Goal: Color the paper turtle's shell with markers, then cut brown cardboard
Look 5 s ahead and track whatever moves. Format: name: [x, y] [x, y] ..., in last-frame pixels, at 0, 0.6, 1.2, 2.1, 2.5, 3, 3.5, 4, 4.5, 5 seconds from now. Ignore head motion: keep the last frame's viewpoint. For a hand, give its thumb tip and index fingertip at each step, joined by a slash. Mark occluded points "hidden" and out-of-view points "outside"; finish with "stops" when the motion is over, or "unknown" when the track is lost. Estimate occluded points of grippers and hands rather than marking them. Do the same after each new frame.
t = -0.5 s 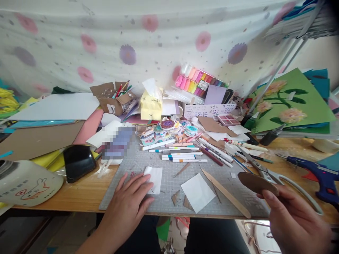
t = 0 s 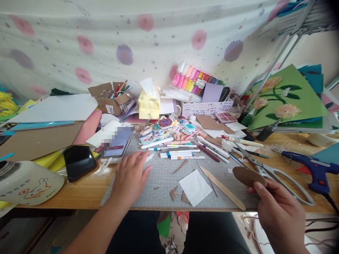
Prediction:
brown cardboard oval: [249, 177] [249, 177] [251, 179] [248, 178] [250, 176] [254, 180] [249, 179] [203, 176] [185, 183] [180, 184]
white paper square: [195, 187] [195, 187] [197, 186] [129, 203] [172, 220] [228, 242] [149, 180] [174, 188] [176, 182] [177, 180]
smaller white paper square: [148, 158] [145, 168] stops
curved cardboard sliver: [180, 167] [181, 179] hidden hidden hidden hidden hidden hidden hidden hidden
left hand: [149, 164]/[150, 153] [171, 191]/[177, 188] [194, 212]/[201, 205] [144, 195]/[148, 195] outside [216, 248]/[223, 242] [145, 172]/[143, 177] [174, 176]/[175, 176] [175, 177]/[175, 167] [174, 181]/[173, 166]
right hand: [254, 182]/[258, 182] [253, 182]/[256, 181] [256, 183]/[255, 184] [252, 184]/[255, 183] [256, 180]/[255, 183] [257, 183]/[256, 184] [254, 184]/[256, 183] [211, 179]/[207, 180] [190, 180]/[186, 171] [218, 170]/[222, 156]

